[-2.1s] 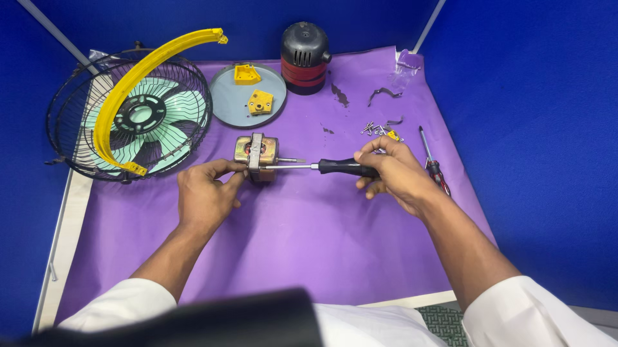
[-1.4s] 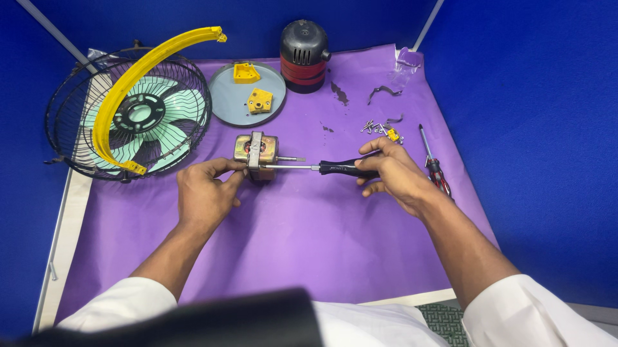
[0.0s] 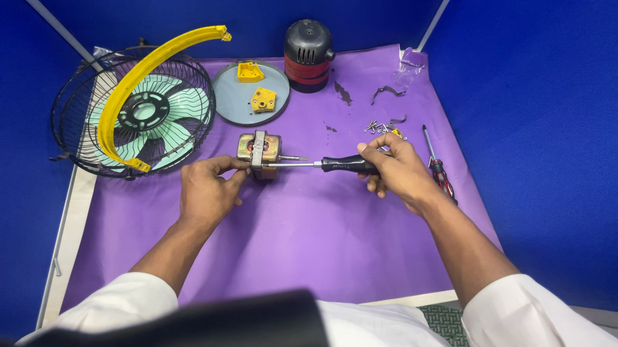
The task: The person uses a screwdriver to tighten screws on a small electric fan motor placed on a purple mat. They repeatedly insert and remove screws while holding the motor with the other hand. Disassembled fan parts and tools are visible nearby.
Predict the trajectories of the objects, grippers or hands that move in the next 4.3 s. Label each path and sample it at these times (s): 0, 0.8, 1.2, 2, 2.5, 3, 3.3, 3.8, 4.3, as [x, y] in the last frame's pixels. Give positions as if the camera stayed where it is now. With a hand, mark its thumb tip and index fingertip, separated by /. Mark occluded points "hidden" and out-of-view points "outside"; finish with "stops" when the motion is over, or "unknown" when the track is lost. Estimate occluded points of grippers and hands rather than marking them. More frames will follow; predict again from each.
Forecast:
right hand: [362, 149]/[367, 154] [361, 150]/[364, 161] [362, 149]/[364, 161] [365, 152]/[366, 165] [363, 158]/[362, 173] [363, 159]/[362, 172] [363, 155]/[363, 169] [362, 158]/[360, 173] [365, 159]/[361, 159]

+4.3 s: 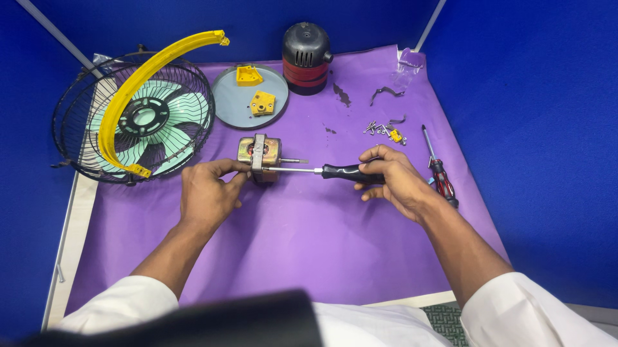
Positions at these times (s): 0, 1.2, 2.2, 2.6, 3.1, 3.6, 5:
right hand: [363, 161]/[359, 161] [362, 158]/[360, 156] [360, 154]/[362, 163] [359, 156]/[364, 153] [362, 151]/[364, 160] [354, 167]/[353, 171] [343, 174]/[345, 170]

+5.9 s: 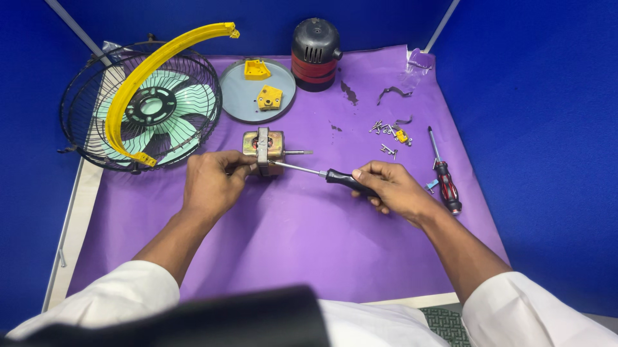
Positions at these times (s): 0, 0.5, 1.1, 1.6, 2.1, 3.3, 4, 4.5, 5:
black-handled screwdriver: [335, 176] [329, 177] [326, 176] [327, 176] [326, 173] [351, 177] stops
left hand: [249, 168]/[251, 160] [244, 167]/[246, 160] [260, 172]/[245, 163] [259, 171]/[244, 161] [258, 170]/[244, 159] [276, 167]/[237, 143] [281, 167]/[243, 151] stops
right hand: [356, 174]/[354, 184] [337, 190]/[334, 173] [332, 189]/[329, 173] [332, 186]/[330, 171] [333, 178]/[328, 172] [358, 190]/[362, 178] [381, 165]/[385, 158] [401, 147]/[398, 137] [401, 146]/[390, 137]

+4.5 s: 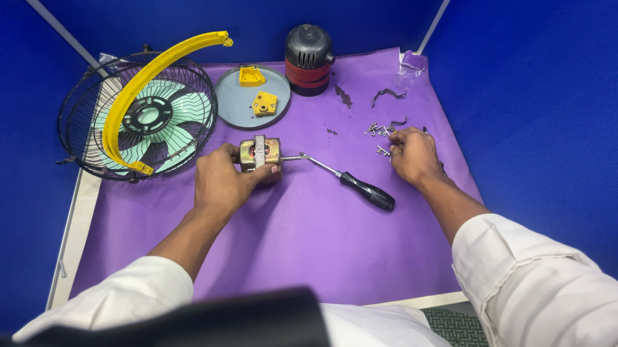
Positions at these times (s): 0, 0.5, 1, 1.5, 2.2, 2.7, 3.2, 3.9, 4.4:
small metal fan motor: [260, 159] [261, 160] [261, 159] [261, 160] [260, 160] [261, 163] [264, 178] [265, 184] [266, 185]
long silver screw: hidden hidden hidden hidden hidden [374, 136] [322, 135] [275, 151] [271, 160]
left hand: [275, 171]/[239, 156] [274, 172]/[239, 154] [275, 172]/[240, 154] [275, 173]/[240, 155] [275, 173]/[239, 155] [275, 175]/[241, 159] [280, 192]/[246, 176] [273, 171]/[266, 154] [266, 166]/[265, 158]
right hand: [395, 147]/[391, 137] [395, 146]/[384, 137] [393, 146]/[386, 142] [400, 150]/[390, 143] [397, 144]/[396, 138] [377, 141]/[378, 136] [328, 142]/[327, 136] [283, 156]/[282, 150] [274, 164]/[274, 157]

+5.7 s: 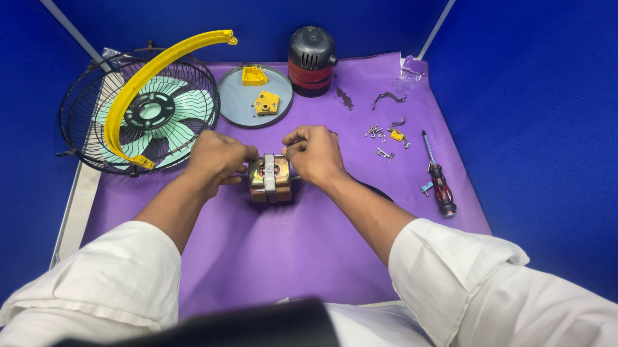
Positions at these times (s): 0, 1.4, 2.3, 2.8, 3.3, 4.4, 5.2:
black-handled screwdriver: [353, 182] [353, 182] [353, 182] [353, 182] hidden [347, 171] [347, 174]
left hand: [257, 154]/[251, 159] [259, 152]/[249, 161] [260, 150]/[253, 159] [277, 157]/[255, 165] [271, 152]/[257, 161] stops
right hand: [284, 151]/[287, 144] [288, 158]/[284, 150] [285, 160]/[280, 147] [288, 158]/[285, 148] [299, 158]/[293, 147] [356, 184]/[354, 171] [361, 182]/[354, 172]

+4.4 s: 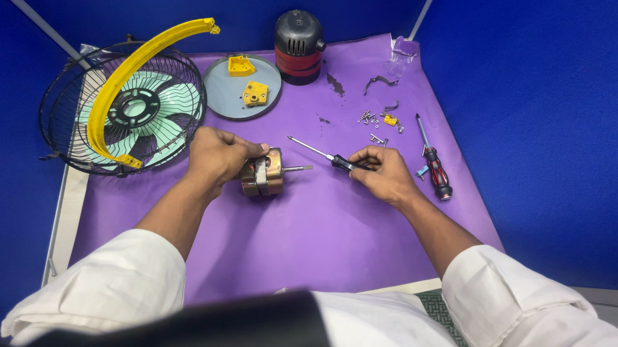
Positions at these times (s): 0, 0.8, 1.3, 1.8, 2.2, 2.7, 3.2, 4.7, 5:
black-handled screwdriver: [342, 163] [342, 165] [342, 157] [342, 156] [343, 155] [342, 156] [342, 152] [345, 173] [345, 179]
long silver screw: [273, 148] [275, 151] [275, 152] [274, 152] [275, 152] [276, 152] [277, 151] [281, 156] [282, 158]
left hand: [266, 147]/[255, 154] [265, 151]/[255, 156] [265, 152]/[255, 157] [264, 152]/[257, 156] [264, 152]/[256, 157] [270, 149]/[247, 158] [273, 150]/[248, 158] [276, 152]/[259, 156] [277, 153]/[259, 158]
right hand: [352, 175]/[349, 162] [357, 173]/[349, 164] [358, 163]/[350, 155] [362, 158]/[349, 156] [360, 149]/[353, 149] [353, 154]/[350, 151] [353, 156]/[350, 144] [358, 177]/[360, 175] [357, 185]/[360, 182]

